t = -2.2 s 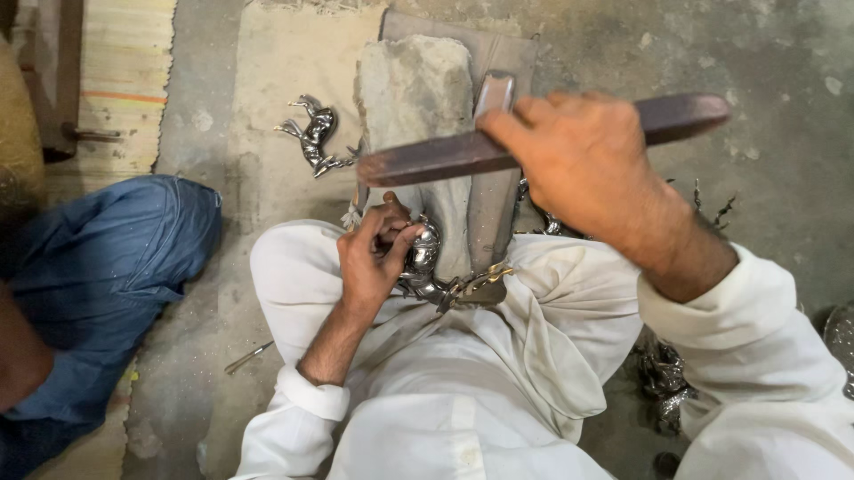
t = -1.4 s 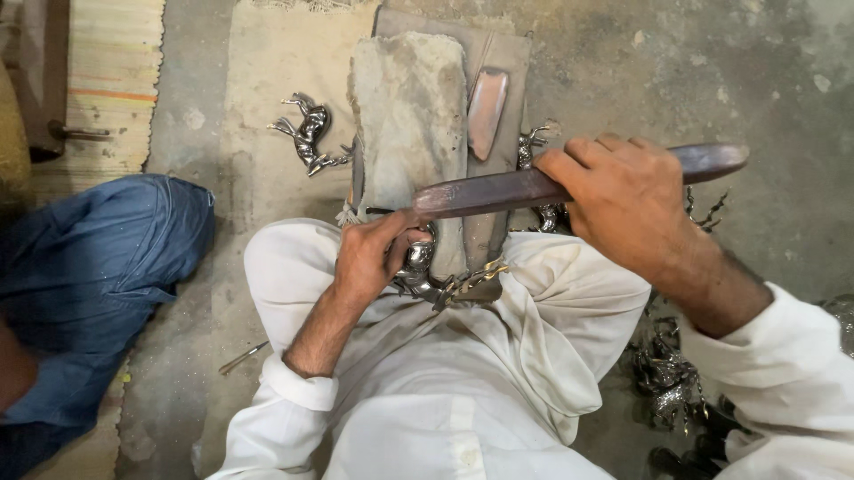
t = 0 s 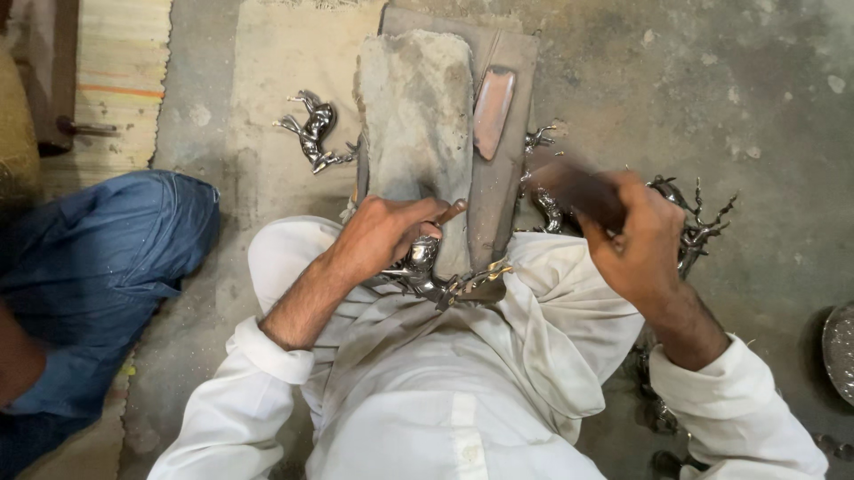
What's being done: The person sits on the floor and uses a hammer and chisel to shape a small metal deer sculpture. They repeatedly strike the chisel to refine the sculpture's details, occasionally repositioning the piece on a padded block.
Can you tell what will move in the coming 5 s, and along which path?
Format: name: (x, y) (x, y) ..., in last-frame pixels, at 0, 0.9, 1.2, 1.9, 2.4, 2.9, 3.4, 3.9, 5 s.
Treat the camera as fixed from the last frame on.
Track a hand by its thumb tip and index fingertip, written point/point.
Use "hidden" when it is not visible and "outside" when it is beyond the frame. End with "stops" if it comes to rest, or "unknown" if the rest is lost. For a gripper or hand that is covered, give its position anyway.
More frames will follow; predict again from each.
long dark wooden mallet stick: (607, 203) (592, 204) (595, 231) (528, 257) (524, 205) (539, 261) (548, 235) (571, 154) (551, 148)
small brown chisel: (444, 217) (446, 225) (408, 213) (364, 176) (371, 125) (379, 153) (462, 175) (458, 175) hidden
shiny metal deer sculpture: (422, 267) (422, 267) (422, 267) (422, 256) (432, 211) (456, 204) stops
left hand: (426, 234)/(448, 207) (427, 239)/(444, 217) (418, 222)/(415, 208) (396, 191)/(381, 173) (402, 137)/(389, 120) (399, 186)/(392, 160) (453, 201)/(462, 170) (451, 202)/(452, 174) (433, 212)/(417, 194)
right hand: (580, 210)/(594, 178) (586, 213)/(579, 183) (591, 247)/(587, 208) (487, 264)/(495, 262) (490, 204)/(497, 201) (529, 256)/(519, 243) (527, 248)/(529, 226) (562, 184)/(574, 159) (557, 160)/(535, 130)

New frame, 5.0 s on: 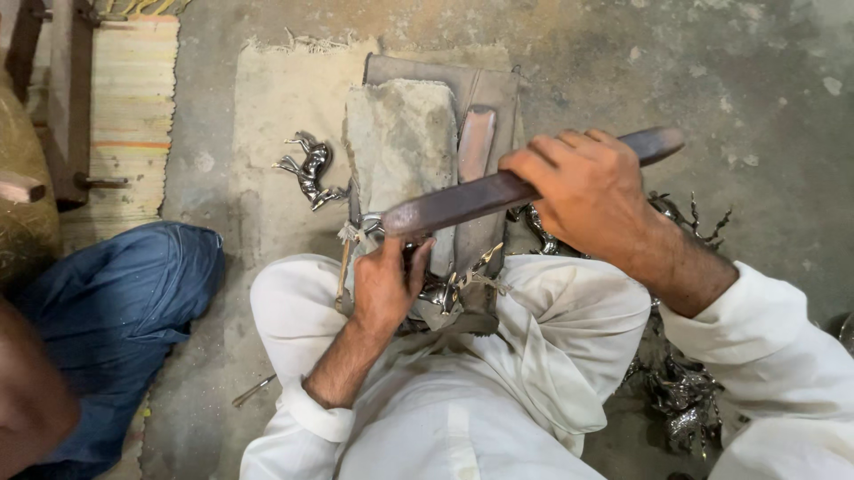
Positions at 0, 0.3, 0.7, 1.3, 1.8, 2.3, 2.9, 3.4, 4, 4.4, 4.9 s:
long dark wooden mallet stick: (534, 181) (533, 192) (517, 178) (555, 181) (570, 189) (557, 180) (511, 140) (506, 173) (502, 145) (538, 145) (537, 195)
small brown chisel: hidden hidden (389, 241) (378, 211) (451, 211) (439, 210) (413, 223) (396, 244) (395, 233) (407, 218) (445, 214)
left hand: (428, 244)/(411, 228) (426, 247)/(407, 239) (417, 240)/(392, 240) (405, 224)/(385, 208) (447, 238)/(448, 209) (438, 234)/(431, 210) (425, 239)/(405, 227) (426, 245)/(399, 244) (419, 241)/(392, 241) (426, 237)/(403, 226) (441, 243)/(438, 214)
right hand: (542, 192)/(516, 166) (539, 196)/(522, 168) (526, 183)/(506, 152) (554, 201)/(530, 163) (549, 215)/(564, 188) (554, 195)/(543, 162) (521, 166)/(510, 125) (513, 193)/(485, 158) (481, 165)/(459, 144) (524, 156)/(495, 139) (528, 219)/(534, 188)

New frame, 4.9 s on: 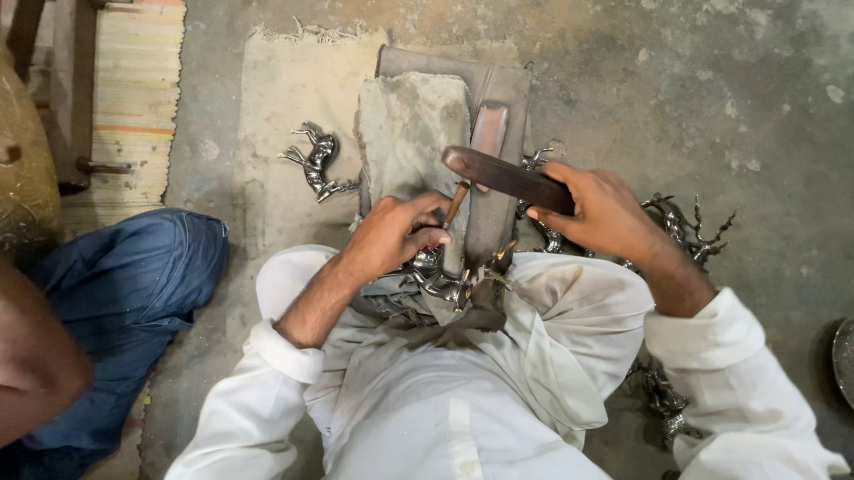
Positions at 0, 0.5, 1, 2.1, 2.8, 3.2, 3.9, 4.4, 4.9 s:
long dark wooden mallet stick: (544, 193) (577, 188) (552, 146) (496, 130) (551, 152) (570, 196) (529, 151) (512, 141) (558, 143)
small brown chisel: (452, 209) (452, 208) (433, 211) (404, 209) (441, 208) (453, 211) (421, 208) (415, 201) (442, 200)
left hand: (447, 239)/(445, 210) (445, 237)/(444, 212) (439, 231)/(426, 211) (423, 229)/(405, 218) (445, 233)/(438, 207) (443, 238)/(449, 214) (431, 230)/(417, 215) (428, 222)/(414, 202) (442, 228)/(442, 204)
right hand: (534, 218)/(542, 187) (573, 203)/(565, 168) (542, 167)/(544, 144) (498, 147)/(465, 117) (540, 185)/(554, 159) (567, 213)/(559, 178) (530, 170)/(501, 142) (512, 159)/(492, 123) (555, 171)/(558, 141)

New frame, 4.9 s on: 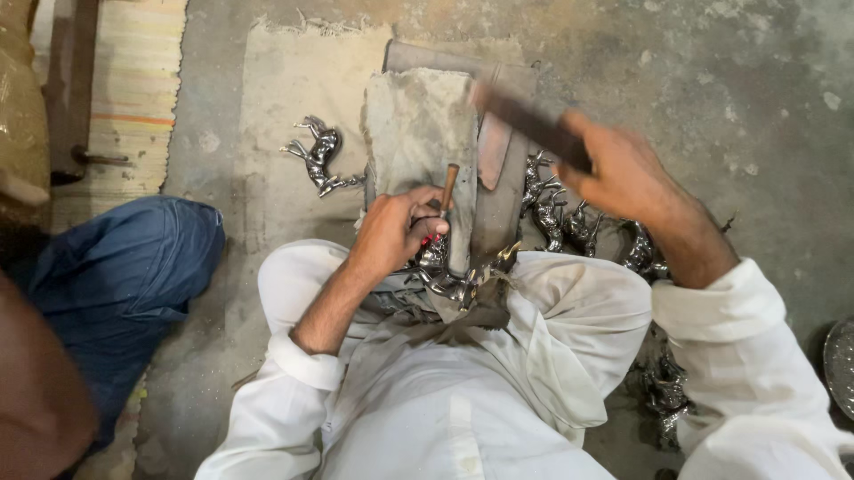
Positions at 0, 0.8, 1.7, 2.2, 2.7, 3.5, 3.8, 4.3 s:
long dark wooden mallet stick: (563, 143) (578, 204) (534, 174) (516, 122) (537, 123) (571, 206) (562, 211) (575, 225)
small brown chisel: (446, 197) (459, 211) (406, 195) (408, 191) (435, 188) (450, 199) (458, 206) (466, 213)
left hand: (445, 225)/(445, 200) (448, 233)/(460, 211) (424, 212)/(409, 200) (428, 212)/(411, 197) (441, 216)/(438, 191) (444, 229)/(452, 201) (450, 231)/(456, 205) (448, 231)/(464, 211)
right hand: (560, 170)/(563, 141) (572, 218)/(569, 182) (526, 193)/(518, 159) (505, 136)/(479, 104) (540, 152)/(538, 116) (567, 222)/(560, 184) (557, 235)/(567, 211) (578, 242)/(577, 208)

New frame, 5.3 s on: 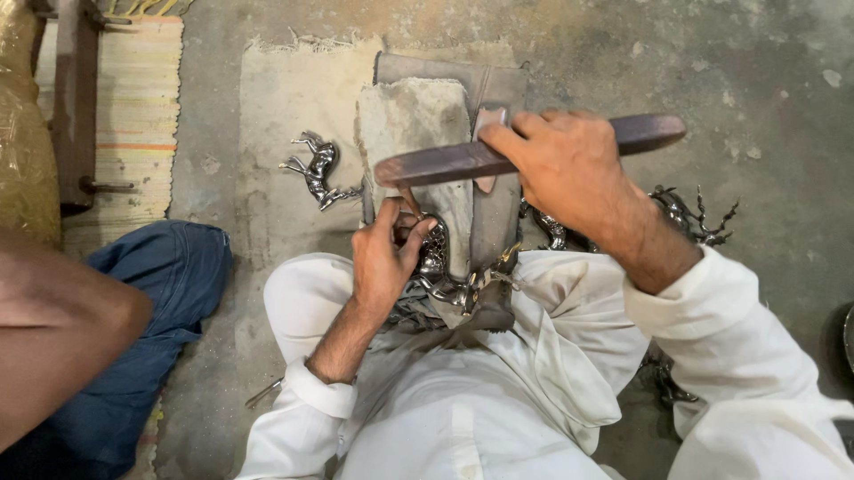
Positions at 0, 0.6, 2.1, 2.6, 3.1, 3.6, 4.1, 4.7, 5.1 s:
long dark wooden mallet stick: (531, 149) (575, 146) (562, 234) (585, 211) (578, 263) (576, 243) (559, 255) (550, 302) (544, 321)
small brown chisel: (414, 208) (442, 197) (452, 201) (472, 213) (478, 219) (477, 220) (421, 191) (419, 246) (396, 237)
left hand: (430, 223)/(409, 215) (444, 221)/(441, 195) (451, 224)/(451, 199) (459, 233)/(471, 207) (458, 235)/(475, 214) (456, 233)/(477, 213) (429, 221)/(424, 198) (434, 269)/(427, 245) (415, 257)/(401, 236)
right hand: (526, 163)/(496, 135) (567, 160)/(548, 129) (554, 257)/(568, 226) (578, 224)/(578, 187) (573, 279)/(579, 243) (567, 256)/(579, 229) (540, 283)/(548, 257) (529, 300)/(529, 287) (516, 313)/(518, 304)

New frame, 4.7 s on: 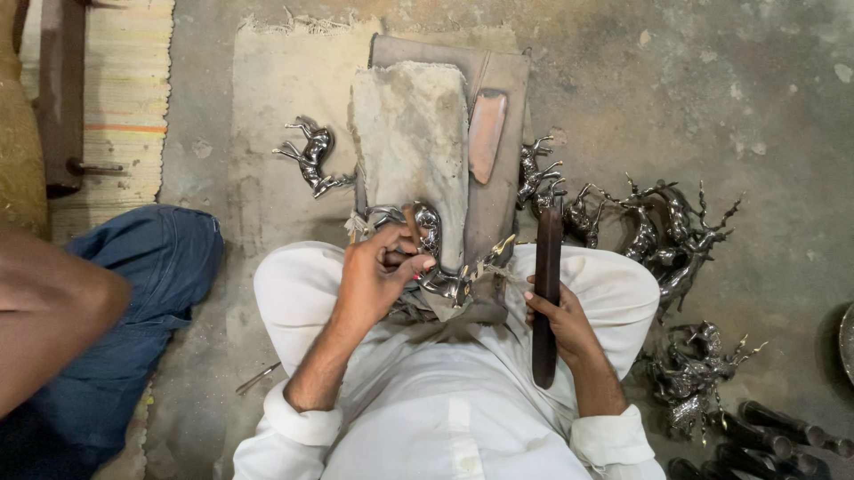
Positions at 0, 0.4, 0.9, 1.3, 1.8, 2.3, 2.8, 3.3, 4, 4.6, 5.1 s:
long dark wooden mallet stick: (546, 296) (539, 314) (551, 224) (519, 157) (523, 158) (506, 154) (531, 138) (556, 152) (592, 187) (547, 196) (521, 160)
small brown chisel: (414, 236) (390, 226) (390, 232) (401, 227) (407, 242) (389, 241) (409, 229) (433, 222) (459, 231) (403, 239) (399, 244)
left hand: (429, 260)/(422, 235) (410, 247)/(396, 226) (414, 245)/(394, 235) (420, 243)/(403, 230) (426, 254)/(404, 242) (419, 252)/(396, 253) (427, 247)/(410, 240) (440, 247)/(428, 218) (453, 256)/(454, 235) (426, 253)/(404, 245) (429, 249)/(404, 251)
right hand: (525, 294)/(526, 280) (511, 306)/(514, 296) (531, 250)/(528, 218) (516, 183)/(482, 149) (522, 177)/(476, 156) (505, 188)/(473, 147) (510, 153)/(474, 135) (556, 176)/(540, 143) (578, 214)/(591, 183) (543, 210)/(534, 180) (520, 182)/(489, 149)

